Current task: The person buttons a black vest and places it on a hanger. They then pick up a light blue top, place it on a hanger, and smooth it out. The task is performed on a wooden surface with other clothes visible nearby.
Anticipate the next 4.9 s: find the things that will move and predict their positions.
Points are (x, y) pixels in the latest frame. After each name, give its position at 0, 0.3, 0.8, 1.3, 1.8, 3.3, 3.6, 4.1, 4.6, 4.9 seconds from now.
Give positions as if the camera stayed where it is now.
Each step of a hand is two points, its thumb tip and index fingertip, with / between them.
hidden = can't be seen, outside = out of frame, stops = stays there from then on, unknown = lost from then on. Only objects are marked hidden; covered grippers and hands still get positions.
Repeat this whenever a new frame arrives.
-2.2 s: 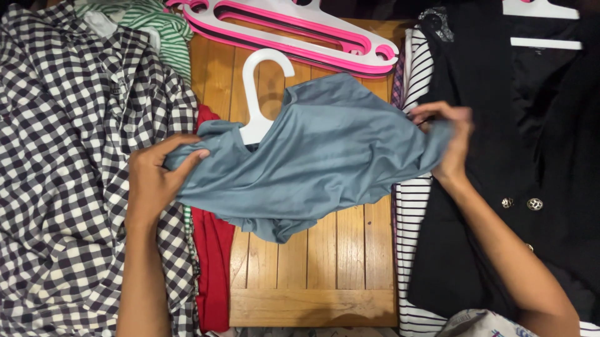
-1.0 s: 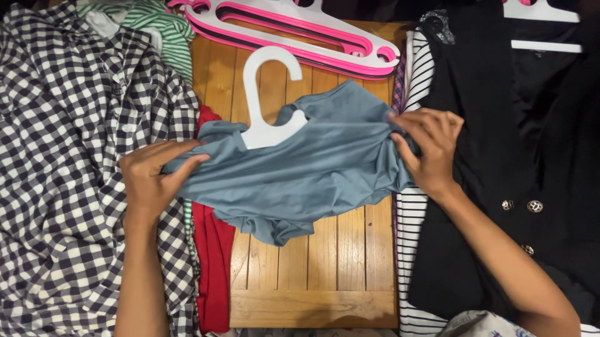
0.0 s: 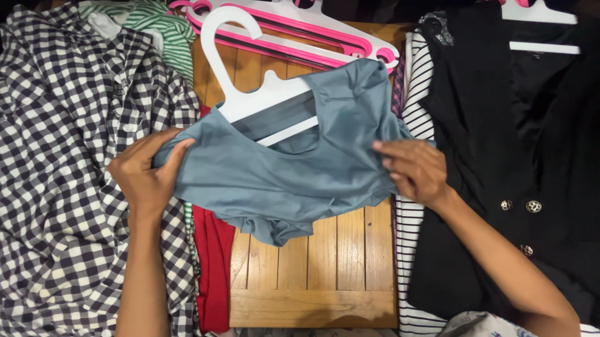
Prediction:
light blue top: (295, 175) (301, 182) (304, 182) (304, 179) (303, 183) (302, 182) (297, 185) (314, 148) (310, 130) (288, 131)
white plastic hanger: (267, 95) (283, 118) (296, 131) (298, 123) (321, 151) (332, 151) (333, 153) (265, 85) (215, 47) (193, 42)
left hand: (190, 139)/(185, 133) (196, 149)/(189, 142) (205, 157)/(193, 147) (198, 153)/(193, 148) (215, 169)/(213, 165) (238, 169)/(234, 149) (238, 160)/(242, 161) (180, 150)/(179, 148) (157, 131)/(159, 123) (142, 129)/(143, 123)
right hand: (388, 176)/(382, 165) (418, 126)/(444, 103) (452, 108)/(450, 110) (449, 112)/(441, 90) (398, 137)/(386, 139) (406, 135)/(405, 131) (407, 134)/(405, 132) (411, 121)/(426, 94) (480, 122)/(454, 114) (408, 136)/(396, 130)

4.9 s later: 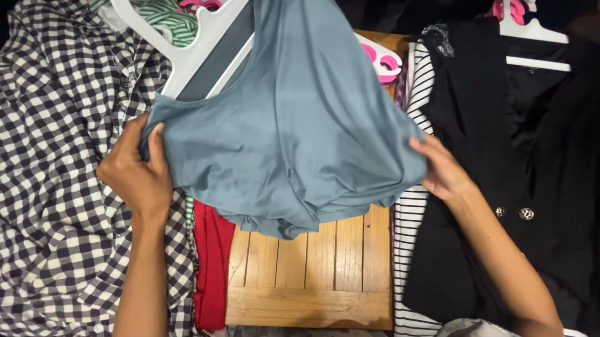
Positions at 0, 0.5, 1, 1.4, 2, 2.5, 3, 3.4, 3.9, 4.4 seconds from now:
light blue top: (295, 131) (285, 130) (307, 136) (311, 151) (284, 142) (286, 134) (284, 135) (265, 123) (310, 142) (411, 223)
white plastic hanger: (208, 39) (185, 40) (193, 44) (199, 47) (199, 46) (200, 46) (194, 38) (152, 23) (214, 73) (398, 176)
left hand: (153, 121)/(154, 116) (143, 118)/(141, 114) (149, 121)/(146, 118) (153, 121)/(150, 117) (154, 121)/(150, 120) (154, 121)/(150, 119) (144, 121)/(143, 114) (103, 123)/(100, 111) (115, 157)/(102, 149) (248, 176)/(197, 171)
right hand: (409, 143)/(398, 136) (412, 147)/(389, 139) (441, 128)/(443, 87) (508, 178)/(529, 74) (402, 182)/(395, 111) (399, 198)/(378, 184) (343, 218)/(344, 168) (424, 200)/(421, 165) (459, 168)/(454, 134) (546, 225)/(545, 173)

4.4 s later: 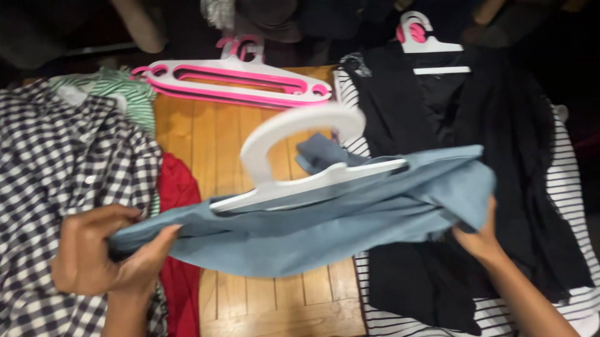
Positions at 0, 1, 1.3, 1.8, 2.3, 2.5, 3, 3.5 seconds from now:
light blue top: (323, 220) (454, 148) (430, 118) (417, 100) (449, 85) (497, 92) (432, 150) (423, 151)
white plastic hanger: (314, 183) (478, 71) (454, 44) (435, 40) (440, 39) stops
left hand: (176, 206)/(129, 210) (392, 88)/(379, 84) (378, 55)/(366, 55) (365, 48)/(359, 43) (453, 122)/(451, 128) (438, 127)/(468, 154) (429, 187)/(431, 194) (408, 190)/(425, 201)
right hand: (439, 201)/(431, 158) (566, 125)/(571, 111) (541, 87)/(546, 81) (516, 73)/(517, 65) (565, 63)/(563, 45) outside/(582, 71) (535, 186)/(528, 188) (497, 155)/(510, 137)

